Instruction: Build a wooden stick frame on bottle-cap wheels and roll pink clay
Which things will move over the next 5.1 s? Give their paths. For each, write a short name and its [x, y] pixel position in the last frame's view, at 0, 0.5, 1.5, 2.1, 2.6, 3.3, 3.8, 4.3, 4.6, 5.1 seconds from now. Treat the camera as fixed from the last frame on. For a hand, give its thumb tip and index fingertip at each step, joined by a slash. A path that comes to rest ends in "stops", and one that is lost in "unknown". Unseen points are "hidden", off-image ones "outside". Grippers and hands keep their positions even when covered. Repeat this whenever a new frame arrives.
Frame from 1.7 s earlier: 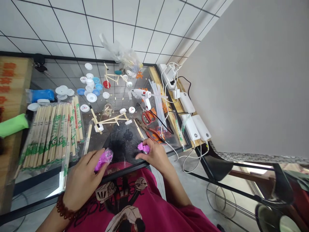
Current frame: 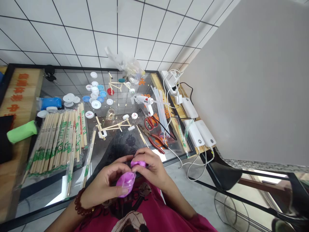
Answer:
small plastic bag of pink clay: [126, 183] [122, 181] [117, 173] [117, 173] [115, 177] [118, 172] [120, 174] [121, 176] [121, 179] [118, 170]
small pink clay lump: [135, 164] [128, 168] [109, 158] stops
pink clay piece with a tail: [142, 164] [154, 157] [134, 169] [130, 175] [122, 179] [121, 177] [125, 176] [121, 180] [119, 184] [118, 178]
left hand: [129, 187]/[130, 175] [126, 178]/[126, 175] [110, 163]/[114, 161] [116, 176]/[112, 180] [112, 171]/[115, 173] [111, 174]/[117, 172] [114, 183]/[119, 191] [116, 172]/[118, 172] [116, 174]/[118, 175] [114, 168]/[113, 166]
right hand: [134, 167]/[133, 164] [145, 165]/[144, 154] [127, 168]/[125, 172] [120, 173]/[119, 177] [125, 184]/[114, 172] [122, 180]/[115, 168] [121, 179]/[123, 175] [126, 183]/[121, 167] [117, 181]/[121, 172] [121, 172]/[121, 163]

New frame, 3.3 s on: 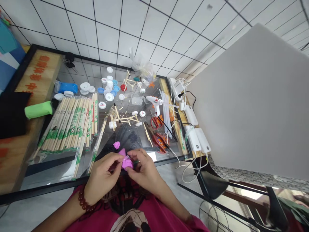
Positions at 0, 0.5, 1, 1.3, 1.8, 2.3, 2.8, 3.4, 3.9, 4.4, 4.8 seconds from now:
small plastic bag of pink clay: [126, 160] [128, 162] [129, 163] [128, 166] [127, 157] [128, 155] [128, 157] [126, 164] [125, 162] [126, 158] [124, 162]
left hand: [120, 161]/[125, 160] [123, 168]/[128, 175] [124, 159]/[126, 160] [125, 161]/[127, 162] [124, 155]/[123, 153] [124, 157]/[124, 155] [129, 160]/[129, 159] [127, 156]/[130, 158] [125, 160]/[126, 161] [129, 160]/[129, 157] [120, 155]/[126, 159]
right hand: [128, 168]/[123, 156] [127, 167]/[129, 164] [135, 169]/[130, 156] [125, 167]/[128, 161] [130, 159]/[130, 152] [132, 156]/[129, 157] [133, 163]/[130, 165] [131, 160]/[131, 162] [129, 167]/[129, 169] [129, 155]/[132, 162] [123, 164]/[127, 168]

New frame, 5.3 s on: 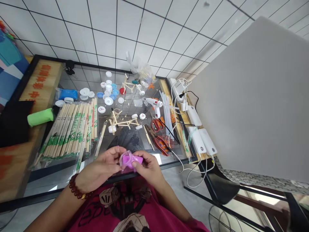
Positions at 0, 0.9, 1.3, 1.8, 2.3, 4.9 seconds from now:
small plastic bag of pink clay: [130, 160] [126, 161] [106, 158] [121, 165] [123, 167] [24, 161]
left hand: [125, 166]/[124, 156] [117, 166]/[116, 157] [93, 158]/[89, 154] [115, 167]/[119, 164] [118, 165]/[118, 166] unknown
right hand: [130, 165]/[131, 159] [126, 169]/[129, 159] [116, 172]/[115, 172] [131, 167]/[128, 166] [124, 164]/[126, 166] [132, 127]/[135, 123]

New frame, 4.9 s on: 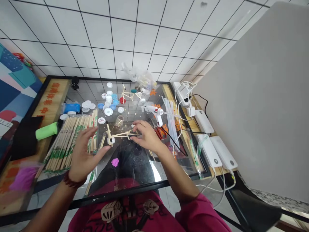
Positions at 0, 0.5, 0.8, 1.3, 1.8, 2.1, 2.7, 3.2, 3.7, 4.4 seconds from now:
wooden stick bicycle frame with bottle-cap wheels: [122, 135] [122, 135] [122, 135] [121, 135] [118, 138] stops
right hand: [131, 138]/[133, 133] [131, 135]/[131, 136] [130, 136]/[130, 137] [130, 135]/[131, 136] [129, 141]/[128, 141] [130, 139]/[126, 139] [132, 139]/[128, 141] [132, 139]/[128, 142] [126, 146]/[129, 139] [127, 141]/[124, 141]

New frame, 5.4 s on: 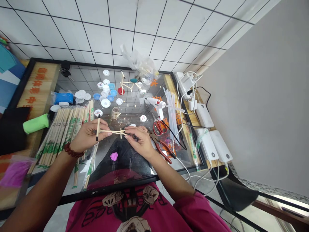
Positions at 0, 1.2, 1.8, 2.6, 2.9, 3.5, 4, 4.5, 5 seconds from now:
right hand: [125, 135]/[123, 133] [122, 134]/[121, 130] [122, 132]/[122, 126] [122, 132]/[123, 131] [126, 130]/[122, 131] [128, 128]/[123, 130] [128, 130]/[124, 130] [125, 131]/[125, 131] [122, 130]/[119, 124]

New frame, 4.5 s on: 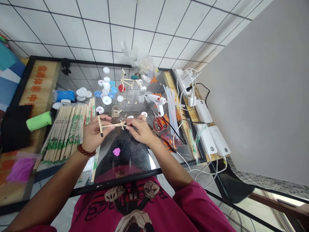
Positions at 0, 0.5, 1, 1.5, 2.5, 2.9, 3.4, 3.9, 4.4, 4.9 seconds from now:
left hand: [113, 125]/[113, 127] [114, 126]/[113, 126] [114, 126]/[113, 125] [113, 125]/[113, 126] [113, 125]/[113, 126] [114, 125]/[113, 126] [114, 125]/[114, 126] [113, 125]/[113, 125] [114, 127]/[112, 121] [115, 130]/[110, 116]
right hand: [127, 127]/[126, 128] [124, 127]/[120, 121] [124, 127]/[121, 121] [126, 128]/[126, 121] [130, 127]/[122, 125] [130, 127]/[122, 125] [129, 128]/[122, 125] [129, 128]/[125, 122] [127, 128]/[125, 117] [124, 128]/[122, 121]

